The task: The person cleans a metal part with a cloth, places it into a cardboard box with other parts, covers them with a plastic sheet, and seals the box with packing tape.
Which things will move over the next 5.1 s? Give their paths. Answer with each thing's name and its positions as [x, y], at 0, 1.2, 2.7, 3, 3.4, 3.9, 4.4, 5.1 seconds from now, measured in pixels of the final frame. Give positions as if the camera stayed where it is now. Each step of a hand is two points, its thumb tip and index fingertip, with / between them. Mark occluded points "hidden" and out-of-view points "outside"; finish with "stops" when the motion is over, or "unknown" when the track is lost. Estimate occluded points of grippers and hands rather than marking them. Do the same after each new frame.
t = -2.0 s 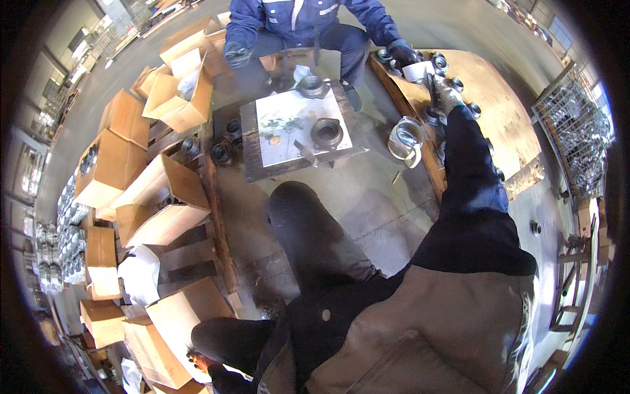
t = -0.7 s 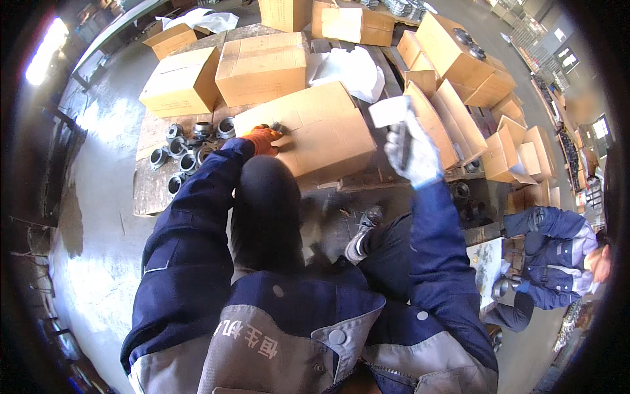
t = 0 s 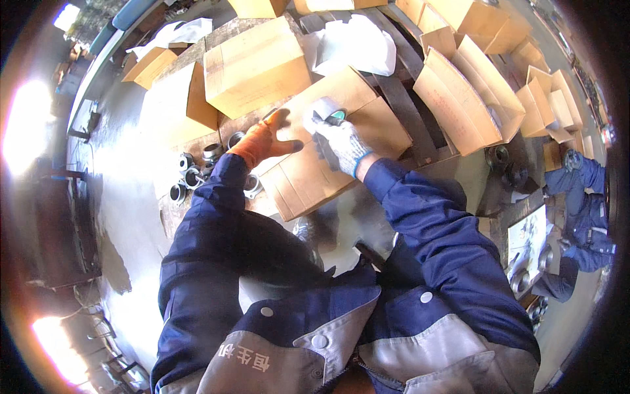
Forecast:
roll of clear packing tape: [324, 115] [316, 128] [319, 135] [319, 134] [315, 131] [314, 131] [320, 139] [305, 139]
small dark utility knife: [324, 145] [344, 148] hidden hidden hidden hidden hidden hidden
left hand: [298, 145]/[290, 112] [313, 141]/[323, 108] [312, 132]/[323, 119] [313, 133]/[324, 119] [306, 133]/[319, 115] [310, 153]/[321, 113] [317, 155]/[326, 120] [296, 140]/[308, 119]
right hand: [311, 121]/[313, 129] [334, 124]/[335, 137] [330, 120]/[339, 122] [322, 125]/[330, 126] [330, 138]/[329, 120] [323, 134]/[321, 121] [332, 124]/[337, 127] [340, 141]/[339, 136]

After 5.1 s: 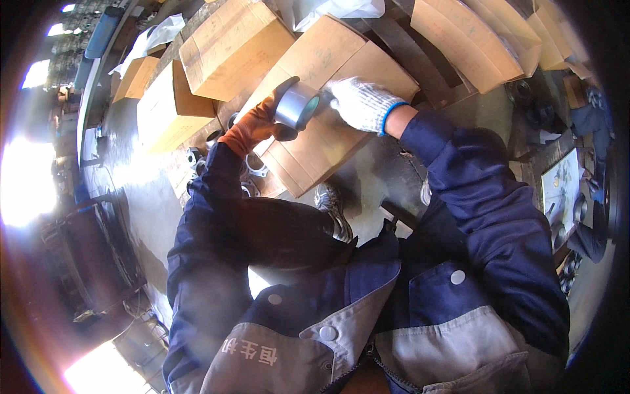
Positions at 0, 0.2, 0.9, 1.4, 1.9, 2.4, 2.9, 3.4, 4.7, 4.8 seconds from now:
left hand: [286, 110]/[296, 84] [292, 124]/[295, 81] [278, 101]/[294, 83] [284, 106]/[295, 83] [297, 130]/[300, 83] [287, 113]/[297, 101] [281, 104]/[296, 90] [288, 118]/[298, 100] [277, 103]/[293, 86] [276, 100]/[292, 86]
right hand: [333, 101]/[333, 95] [330, 105]/[332, 99] [331, 101]/[332, 95] [325, 110]/[328, 101] [320, 82]/[320, 75] [314, 90]/[314, 78] [311, 88]/[309, 78] [315, 87]/[313, 77] [326, 110]/[325, 104] [326, 111]/[327, 105]

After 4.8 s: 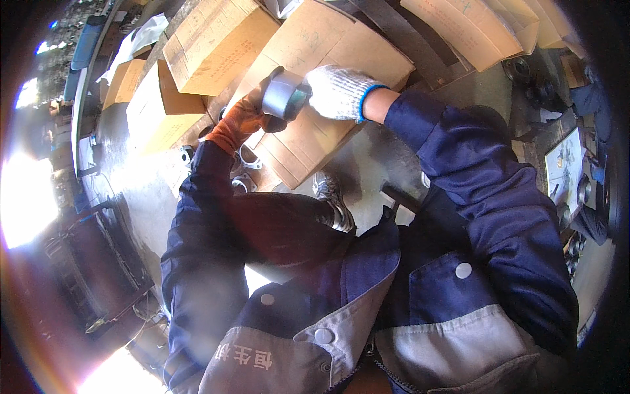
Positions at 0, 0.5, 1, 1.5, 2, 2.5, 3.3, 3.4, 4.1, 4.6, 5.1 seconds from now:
roll of clear packing tape: [285, 98] [283, 98] [295, 100] [307, 77] [318, 116] [305, 96] [309, 96] [312, 105] [293, 100] [305, 99] [310, 99]
small dark utility knife: hidden hidden hidden hidden [356, 73] [342, 74] [370, 51] [367, 54] [334, 99] [335, 115] [338, 114]
cardboard box with folding flaps: [315, 104] [313, 104] [315, 101] [286, 81] stops
left hand: [263, 89]/[279, 74] [274, 103]/[283, 74] [278, 90]/[289, 79] [314, 117]/[286, 79] [317, 118]/[296, 79] [303, 113]/[264, 79] [309, 128]/[300, 88] [318, 145]/[312, 105] [317, 142]/[316, 120] [307, 142]/[318, 126] [318, 144]/[322, 126]
right hand: [315, 97]/[317, 91] [302, 95]/[310, 87] [292, 101]/[297, 78] [295, 93]/[292, 65] [351, 137]/[299, 71] [320, 124]/[306, 83] [340, 94]/[328, 43] [342, 86]/[333, 42] [332, 117]/[325, 91] [347, 137]/[333, 108] [347, 135]/[333, 108]

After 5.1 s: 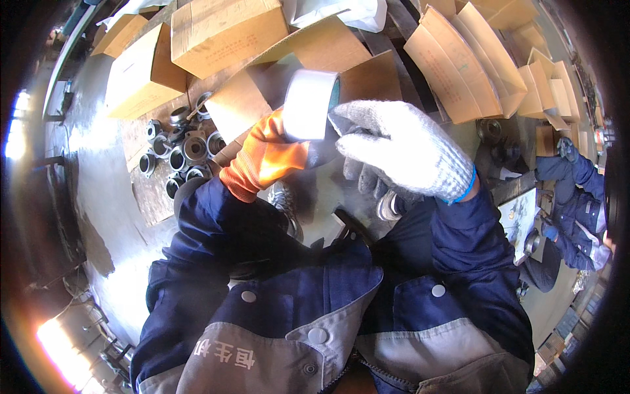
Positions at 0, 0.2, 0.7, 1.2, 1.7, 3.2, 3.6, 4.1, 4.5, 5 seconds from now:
roll of clear packing tape: [311, 105] [312, 105] [314, 107] [313, 113] [304, 108] [311, 114] [307, 113] [305, 110] [305, 116] [307, 120]
small dark utility knife: [342, 124] [341, 124] [344, 127] [343, 132] [327, 124] [335, 127] [330, 124] [328, 122] [333, 119] [338, 130]
right hand: [347, 144]/[335, 118] [345, 141]/[338, 119] [345, 145]/[339, 133] [349, 151]/[340, 127] [335, 126]/[327, 134] [340, 139]/[332, 135] [330, 136]/[323, 132] [337, 114]/[332, 134] [341, 121]/[333, 129] [340, 140]/[333, 138]

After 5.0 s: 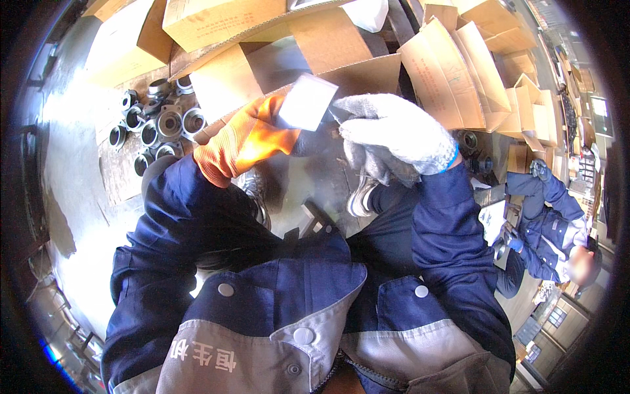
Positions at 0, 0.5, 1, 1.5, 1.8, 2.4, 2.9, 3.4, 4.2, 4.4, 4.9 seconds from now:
roll of clear packing tape: [307, 102] [306, 108] [305, 113] [306, 102] [306, 110] [300, 97] [295, 92] [292, 85] [291, 74] [286, 64] [305, 70]
small dark utility knife: [339, 117] [337, 120] [334, 125] [359, 130] [358, 104] [353, 94] [349, 87] [365, 90] hidden hidden hidden
left hand: [303, 138]/[318, 108] [299, 143]/[315, 113] [299, 146]/[305, 136] [301, 142]/[318, 109] [303, 144]/[308, 128] [305, 134]/[312, 112] [304, 131]/[305, 121] [303, 116]/[305, 104] [312, 112]/[318, 86] [317, 94]/[312, 60] [326, 110]/[320, 71]
right hand: [341, 127]/[331, 125] [340, 134]/[334, 138] [332, 141]/[327, 140] [338, 100]/[332, 117] [334, 116]/[328, 96] [328, 110]/[334, 104] [325, 101]/[335, 102] [328, 110]/[330, 106] [319, 78]/[324, 79] [312, 92]/[317, 90] [352, 49]/[352, 48]

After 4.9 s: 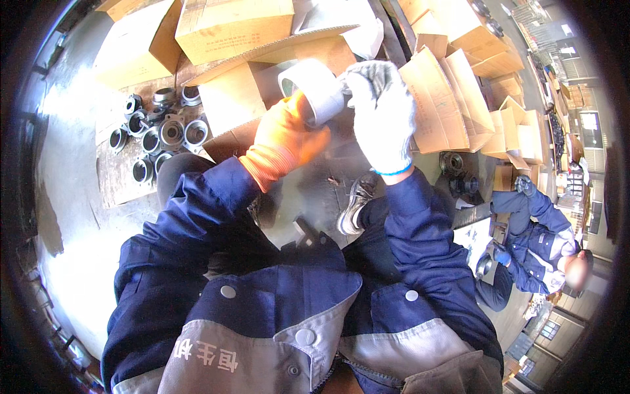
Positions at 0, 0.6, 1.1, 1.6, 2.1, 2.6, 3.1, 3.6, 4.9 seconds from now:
roll of clear packing tape: [311, 92] [338, 103] [350, 143] [354, 174] [376, 174] [338, 193] [330, 164] outside [279, 76]
cardboard box with folding flaps: [286, 89] [286, 89] [286, 89] [286, 89] [286, 89] [286, 89] [286, 89] [287, 99] [302, 107]
left hand: [325, 129]/[322, 93] [330, 133]/[325, 66] [358, 149]/[353, 98] [359, 170]/[359, 126] [367, 195]/[384, 143] [354, 175]/[363, 166] [332, 136]/[340, 112] outside [276, 55]/[284, 46]
right hand: [354, 76]/[353, 75] [383, 61]/[381, 63] [386, 58]/[380, 62] [383, 56]/[378, 61] [424, 54]/[416, 63] [444, 71]/[441, 72] [396, 129]/[387, 138] [315, 101]/[309, 105] [330, 80]/[324, 77]

